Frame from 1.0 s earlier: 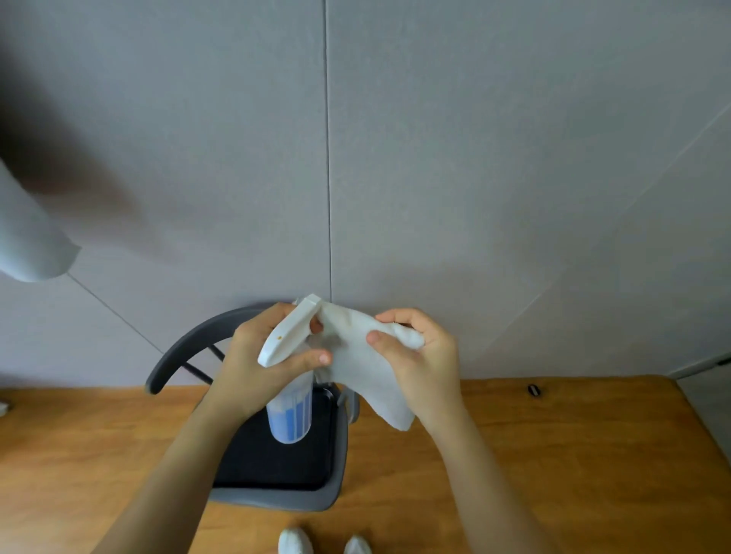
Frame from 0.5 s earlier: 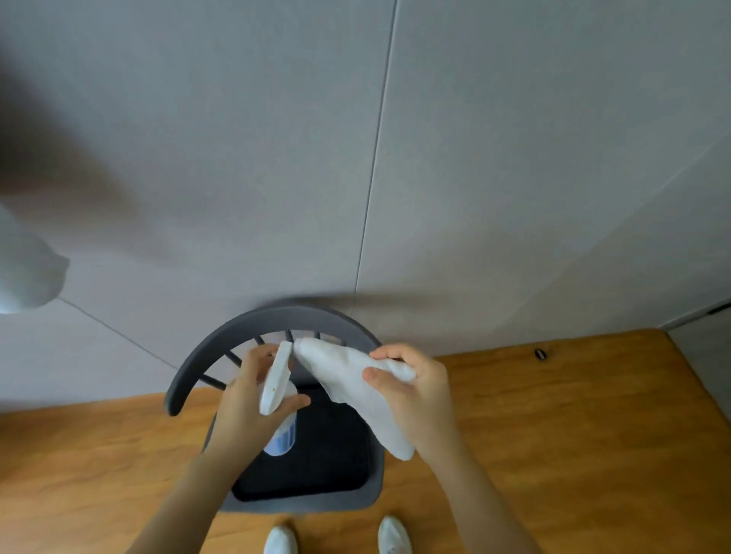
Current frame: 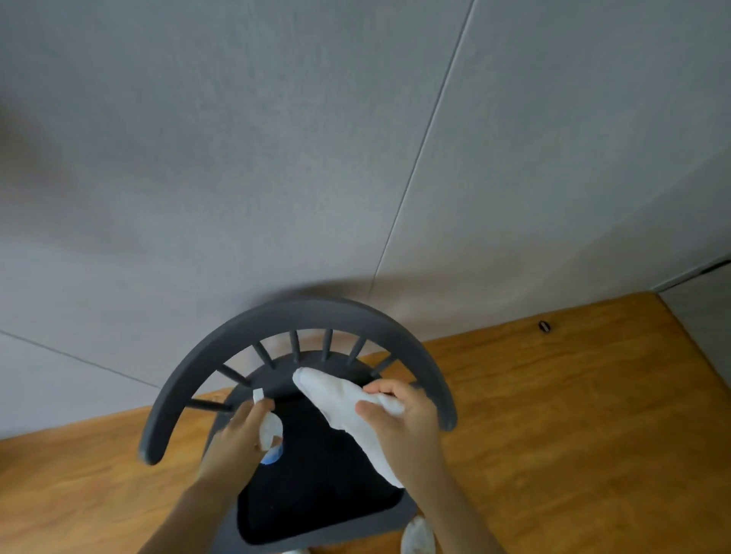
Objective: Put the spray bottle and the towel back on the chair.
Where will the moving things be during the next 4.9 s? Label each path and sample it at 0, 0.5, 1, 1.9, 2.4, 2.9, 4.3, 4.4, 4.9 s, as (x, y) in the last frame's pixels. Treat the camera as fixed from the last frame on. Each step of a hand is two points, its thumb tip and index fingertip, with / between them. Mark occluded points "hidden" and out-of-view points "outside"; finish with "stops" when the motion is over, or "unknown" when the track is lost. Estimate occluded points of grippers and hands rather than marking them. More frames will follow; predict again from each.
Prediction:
white folded towel: (348, 414) (338, 412) (341, 404) (378, 374) (380, 413) (349, 449) (345, 437) (345, 444) (344, 445)
left hand: (278, 439)/(272, 405) (260, 448)/(268, 407) (283, 412)/(274, 357) (313, 339)/(341, 321) (290, 373)/(299, 373) (300, 420)/(317, 414) (321, 425)/(321, 408) (329, 435)/(320, 409) (326, 456)/(314, 412)
right hand: (356, 403)/(361, 395) (348, 407)/(347, 398) (355, 388)/(352, 379) (463, 348)/(463, 338) (452, 363)/(449, 348) (381, 413)/(378, 401) (368, 420)/(381, 396) (371, 422)/(382, 400) (367, 432)/(380, 403)

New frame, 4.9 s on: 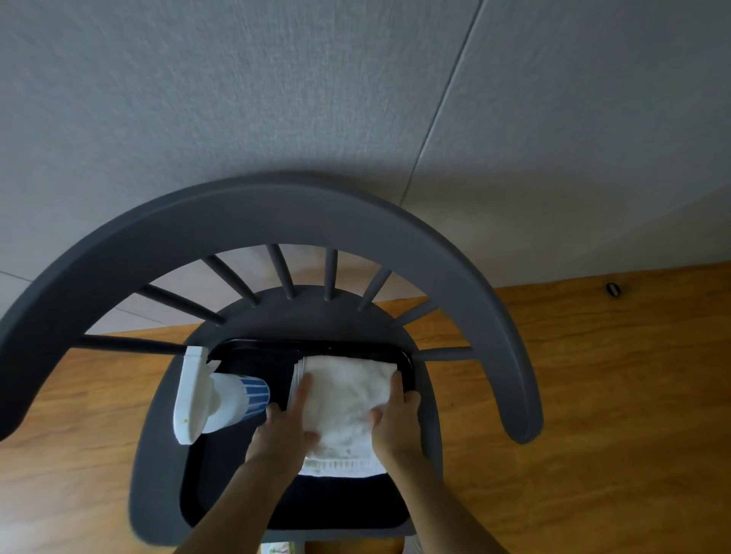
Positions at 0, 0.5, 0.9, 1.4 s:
left hand: (317, 429)/(305, 367) (351, 431)/(324, 365) (351, 432)/(315, 368) (345, 440)/(309, 372)
right hand: (378, 403)/(400, 365) (344, 398)/(367, 361) (337, 411)/(379, 367) (336, 407)/(377, 367)

